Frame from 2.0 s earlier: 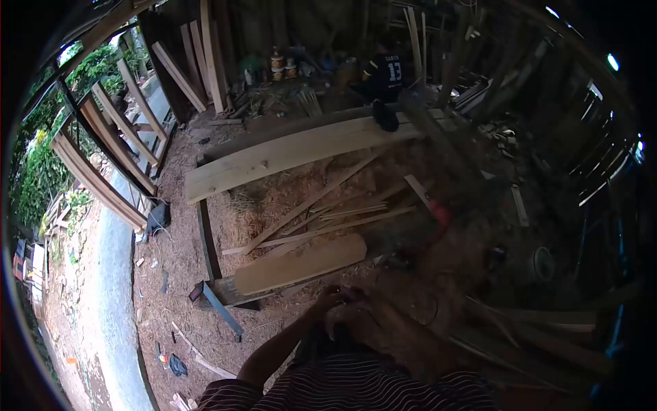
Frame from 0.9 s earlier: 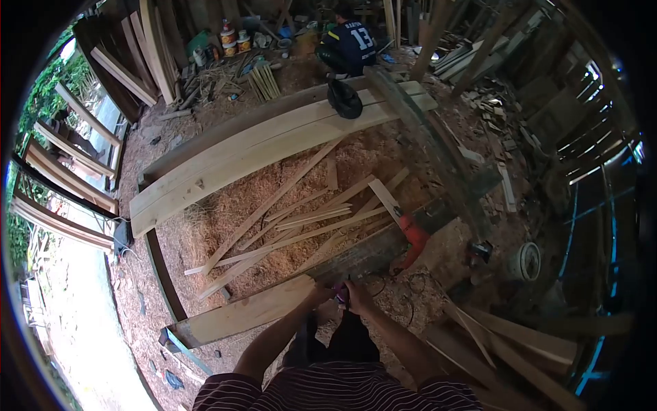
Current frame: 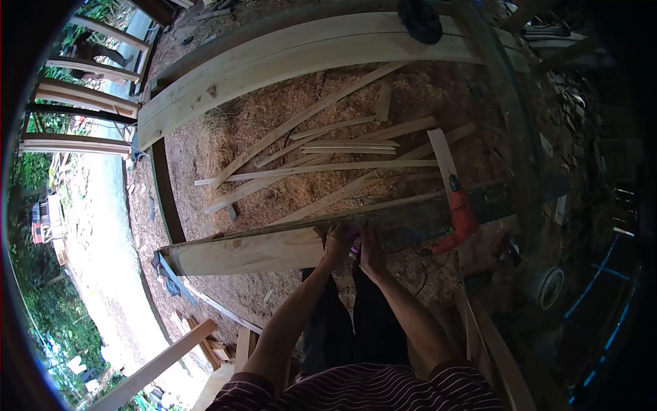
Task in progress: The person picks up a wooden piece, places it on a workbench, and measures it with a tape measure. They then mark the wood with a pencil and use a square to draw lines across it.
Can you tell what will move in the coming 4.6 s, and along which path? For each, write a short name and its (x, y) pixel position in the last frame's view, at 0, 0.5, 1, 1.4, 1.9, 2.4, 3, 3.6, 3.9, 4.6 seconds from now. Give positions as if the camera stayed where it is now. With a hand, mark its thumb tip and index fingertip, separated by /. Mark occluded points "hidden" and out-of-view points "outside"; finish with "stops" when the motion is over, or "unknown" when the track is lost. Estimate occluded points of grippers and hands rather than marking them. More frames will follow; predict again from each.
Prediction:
dark pencil: (365, 224) (388, 234) (399, 232) (398, 230) (385, 230) hidden hidden hidden hidden hidden
left hand: (354, 234)/(348, 225) (376, 239)/(379, 230) (386, 230)/(390, 225) (381, 232)/(385, 225) (347, 282)/(348, 275) (249, 290)/(230, 268) (238, 277)/(229, 238) (235, 273)/(232, 232) (233, 274)/(230, 234) (223, 265)/(219, 243)
right hand: (358, 248)/(362, 227) (389, 240)/(393, 226) (406, 237)/(409, 232) (407, 234)/(408, 227) (395, 238)/(398, 224) (314, 271)/(311, 229) (300, 257)/(321, 232) (287, 274)/(275, 231) (289, 271)/(265, 233) (282, 262)/(286, 235)

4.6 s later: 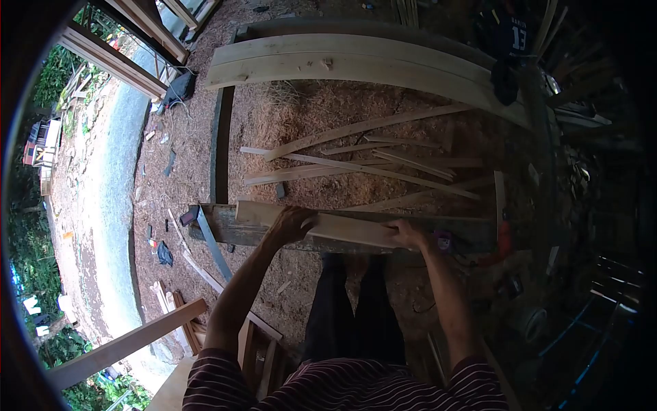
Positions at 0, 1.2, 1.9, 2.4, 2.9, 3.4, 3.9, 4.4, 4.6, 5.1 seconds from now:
thick wooden piece with notched ends: (334, 227) (334, 219) (334, 228) (332, 230) (333, 240) (304, 234) (309, 269) (286, 303) (271, 317) (237, 361)
left hand: (314, 239)/(318, 213) (313, 231)/(315, 196) (265, 193)/(253, 187) (258, 186)/(258, 193) (232, 220)/(242, 223) (234, 296)/(232, 288) (266, 365)/(267, 360) (257, 410)/(255, 400) outside/(240, 410) outside
right hand: (383, 247)/(383, 223) (380, 250)/(386, 211) (403, 239)/(420, 233) (409, 246)/(405, 248) (430, 250)/(429, 253) (390, 181)/(395, 181) (345, 196)/(350, 194) (301, 237)/(306, 234) (281, 261)/(286, 261) (236, 334)/(249, 330)

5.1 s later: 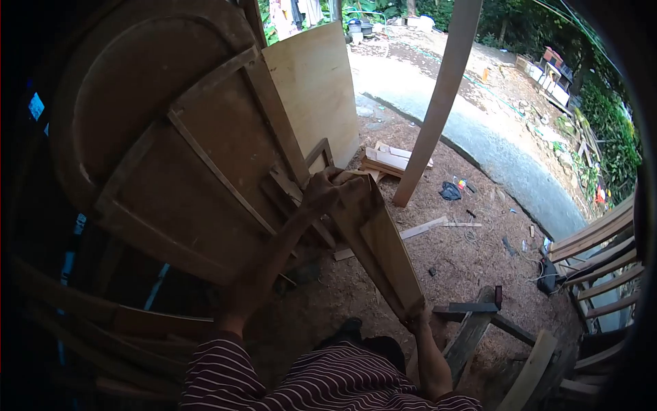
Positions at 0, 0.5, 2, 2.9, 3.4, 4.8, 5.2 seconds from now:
thick wooden piece with notched ends: (382, 250) (361, 209) (280, 268) (267, 266) (264, 256) (262, 261) (262, 261)
left hand: (360, 184)/(348, 178) (383, 212)/(358, 185) (280, 277)/(265, 262) (251, 268)/(240, 257) (250, 253)/(237, 241) (387, 378)/(386, 380) (370, 398)/(371, 393)
right hand: (427, 299)/(413, 301) (372, 223)/(361, 192) (273, 271)/(262, 261) (258, 254)/(247, 247) (258, 240)/(243, 231) (325, 332)/(327, 330) (299, 325)/(300, 322)

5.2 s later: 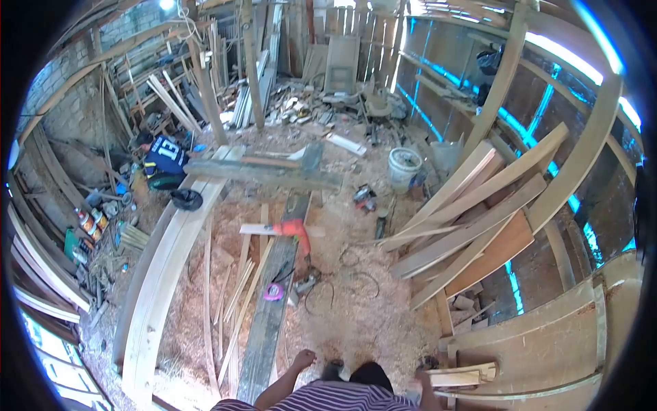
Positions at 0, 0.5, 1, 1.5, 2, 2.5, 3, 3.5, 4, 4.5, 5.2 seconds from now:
left hand: (315, 353)/(315, 355) (294, 372)/(294, 374) (321, 304)/(321, 309) (329, 252)/(330, 256) (328, 221)/(326, 225) (332, 193)/(333, 197) (344, 153)/(343, 157) (327, 165)/(329, 169) (309, 126)/(309, 130) (313, 124)/(311, 128) (329, 118)/(328, 120)
right hand: (412, 370)/(413, 371) (403, 345)/(403, 347) (420, 329)/(416, 331) (406, 248)/(406, 252) (413, 226)/(412, 231) (407, 216)/(408, 220) (402, 165)/(400, 167) (391, 164)/(394, 166) (368, 117)/(368, 120) (374, 140)/(373, 142) (363, 145)/(364, 148)

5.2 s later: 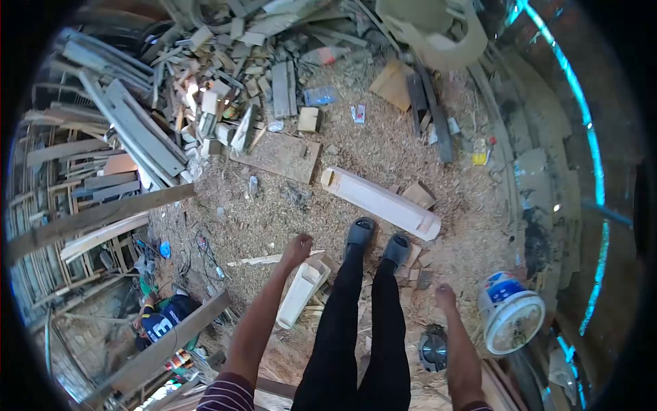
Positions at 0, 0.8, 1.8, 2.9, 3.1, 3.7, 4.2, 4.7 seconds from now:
pale wooden piece with notched ends: (381, 202) (379, 202) (399, 327) outside outside outside outside outside
left hand: (311, 240)/(310, 239) (324, 166)/(326, 171) (310, 153)/(317, 186) outside outside outside outside outside
right hand: (437, 286)/(440, 285) (447, 223)/(439, 224) (486, 385)/(469, 373) outside outside outside outside outside

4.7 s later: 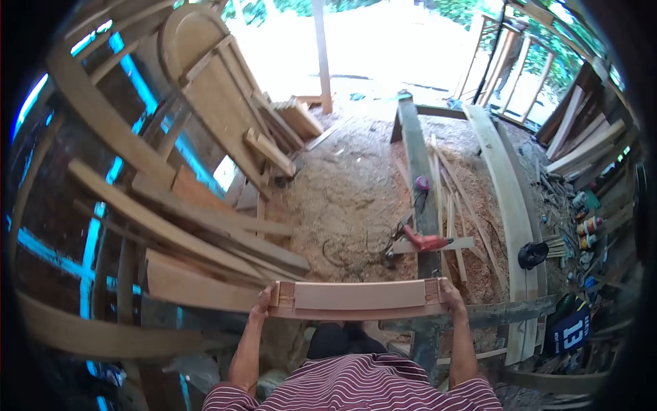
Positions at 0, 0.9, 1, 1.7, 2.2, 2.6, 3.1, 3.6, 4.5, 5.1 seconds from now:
pale wooden piece with notched ends: (359, 299) (389, 205) (382, 186) (381, 139) (408, 123) (410, 126) (404, 129) (407, 132) (416, 117) (416, 123)
left hand: (272, 279)/(284, 286) (338, 155)/(342, 168) (334, 141)/(336, 155) (340, 100)/(347, 110) (381, 90)/(383, 97) (402, 93)/(403, 99) (405, 100)/(405, 105) (409, 102)/(408, 106) (409, 105)/(418, 105) (411, 116)/(419, 117)
right hand: (444, 279)/(435, 281) (459, 233)/(455, 244) (451, 214)/(446, 226) (446, 172)/(436, 179) (453, 147)/(449, 155) (433, 165)/(432, 174) (419, 168)/(413, 177) (421, 171)/(415, 181) (419, 138)/(427, 142) (415, 139)/(426, 141)

